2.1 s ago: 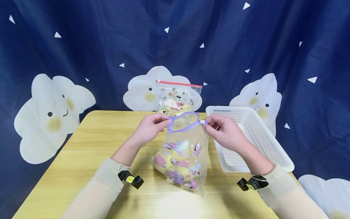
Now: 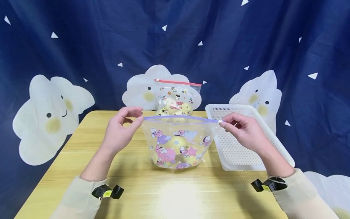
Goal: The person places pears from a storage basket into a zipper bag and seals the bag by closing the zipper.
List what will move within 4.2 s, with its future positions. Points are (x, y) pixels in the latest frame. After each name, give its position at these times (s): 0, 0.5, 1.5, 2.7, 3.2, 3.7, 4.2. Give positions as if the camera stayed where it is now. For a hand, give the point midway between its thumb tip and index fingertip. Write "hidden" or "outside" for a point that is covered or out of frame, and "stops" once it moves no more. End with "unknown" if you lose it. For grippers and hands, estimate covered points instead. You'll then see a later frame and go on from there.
purple-zip plastic bag of pears: (178, 144) (180, 146) (179, 145) (181, 143) (179, 143) (179, 142) (176, 123)
left hand: (141, 115) (197, 121) (215, 124) (165, 119) (141, 118) (138, 120) (140, 102)
right hand: (221, 125) (221, 125) (219, 126) (220, 126) (219, 125) (218, 121) (214, 102)

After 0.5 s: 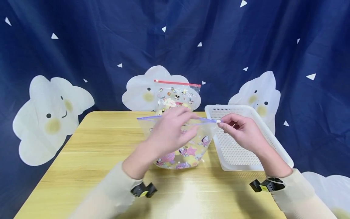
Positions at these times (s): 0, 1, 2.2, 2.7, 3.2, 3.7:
purple-zip plastic bag of pears: (179, 146) (179, 146) (180, 143) (179, 143) (179, 142) (176, 123)
left hand: (197, 122) (214, 125) (164, 119) (141, 119) (138, 121) (139, 102)
right hand: (220, 125) (218, 127) (219, 127) (218, 125) (217, 121) (213, 103)

